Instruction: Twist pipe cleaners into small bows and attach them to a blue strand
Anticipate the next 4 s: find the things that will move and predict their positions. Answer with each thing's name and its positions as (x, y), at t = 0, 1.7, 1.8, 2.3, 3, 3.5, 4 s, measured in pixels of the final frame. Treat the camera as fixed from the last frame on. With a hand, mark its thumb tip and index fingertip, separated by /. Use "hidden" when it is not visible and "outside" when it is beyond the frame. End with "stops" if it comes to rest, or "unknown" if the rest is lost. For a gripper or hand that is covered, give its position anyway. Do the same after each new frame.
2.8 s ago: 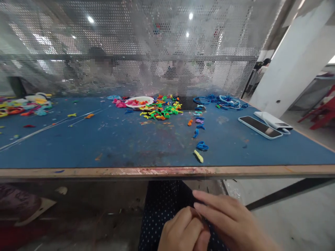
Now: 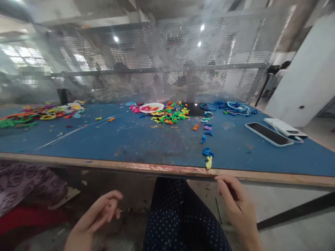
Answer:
dark red slim craft tool: hidden hidden hidden (173, 69) (227, 221) (229, 208) (231, 204)
right hand: (220, 182)/(215, 181) (144, 120)/(144, 117) (143, 121)/(144, 118) (180, 72)/(178, 82) (229, 223)/(219, 219) (235, 219)/(224, 211) (236, 213)/(226, 208)

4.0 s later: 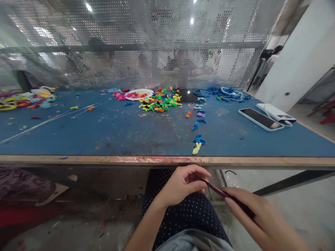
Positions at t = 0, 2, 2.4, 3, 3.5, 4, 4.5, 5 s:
dark red slim craft tool: (225, 195) (226, 120) stops
left hand: (209, 187)/(210, 178) (188, 175)/(186, 193) unknown
right hand: (228, 201)/(218, 196) (197, 172)/(188, 169) (201, 156)/(197, 158) (200, 156)/(196, 160) (199, 151)/(196, 154) (199, 150)/(196, 152) (202, 154)/(194, 157) (203, 154)/(200, 157)

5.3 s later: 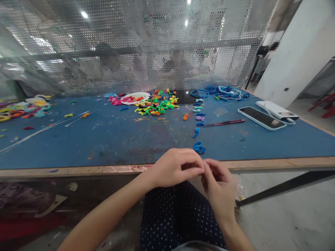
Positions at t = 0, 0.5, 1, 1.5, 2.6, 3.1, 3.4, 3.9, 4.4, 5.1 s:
pale yellow pipe cleaner bow: hidden hidden hidden hidden hidden (204, 163) (202, 163) (198, 164) (202, 158) (207, 150)
blue pipe cleaner bow: (199, 148) (199, 148) (199, 148) (199, 148) (199, 148) (199, 148) (199, 148) (202, 149) (204, 144) (202, 141)
left hand: (203, 171)/(203, 173) (206, 160)/(205, 163) (201, 162)/(206, 162) (200, 166)/(204, 164) (203, 161)/(202, 160) (205, 163)/(202, 163) (197, 158)/(196, 165) (189, 161)/(190, 172) (201, 158)/(204, 162) (201, 149)/(199, 145)
right hand: (203, 164)/(200, 164) (202, 169)/(197, 162) (204, 166)/(199, 162) (203, 167)/(199, 164) (202, 168)/(196, 161) (198, 166)/(197, 155) (198, 164)/(191, 162) (204, 162)/(196, 164) (204, 158)/(202, 153) (213, 153)/(210, 156)

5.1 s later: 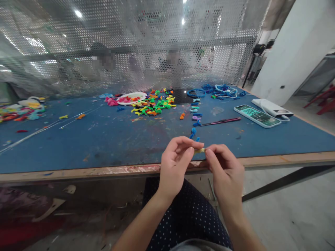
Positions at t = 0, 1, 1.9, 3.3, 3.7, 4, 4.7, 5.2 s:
pale yellow pipe cleaner bow: (202, 150) hidden (194, 146) (198, 148) (197, 144) (195, 144) (197, 139) hidden
blue pipe cleaner bow: (197, 140) (199, 142) (191, 145) (193, 155) hidden hidden hidden hidden
left hand: (195, 149)/(193, 145) (203, 150)/(199, 136) (184, 156)/(171, 154) (190, 154)/(178, 153) (192, 144)/(173, 143) (191, 142)/(173, 141) (195, 143)/(178, 138) (195, 146)/(183, 141)
right hand: (208, 152)/(205, 156) (203, 152)/(199, 153) (193, 154)/(189, 153) (200, 154)/(198, 159) (197, 154)/(193, 155) (196, 153)/(192, 155) (196, 155)/(194, 157) (196, 159)/(191, 154)

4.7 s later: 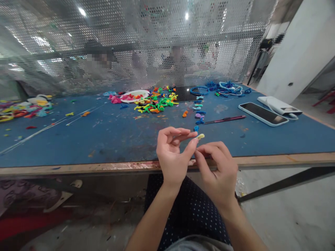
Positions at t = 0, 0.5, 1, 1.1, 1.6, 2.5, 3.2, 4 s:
left hand: (198, 141)/(181, 135) (199, 143)/(186, 138) (194, 154)/(186, 148) (193, 155)/(186, 150) (192, 157)/(188, 156) (204, 155)/(194, 148) (198, 152)/(184, 148) (193, 152)/(194, 161)
right hand: (199, 152)/(197, 155) (199, 156)/(194, 151) (196, 156)/(194, 156) (195, 157)/(193, 157) (194, 159)/(191, 159) (200, 157)/(199, 157) (195, 160)/(193, 163) (194, 161)/(192, 162)

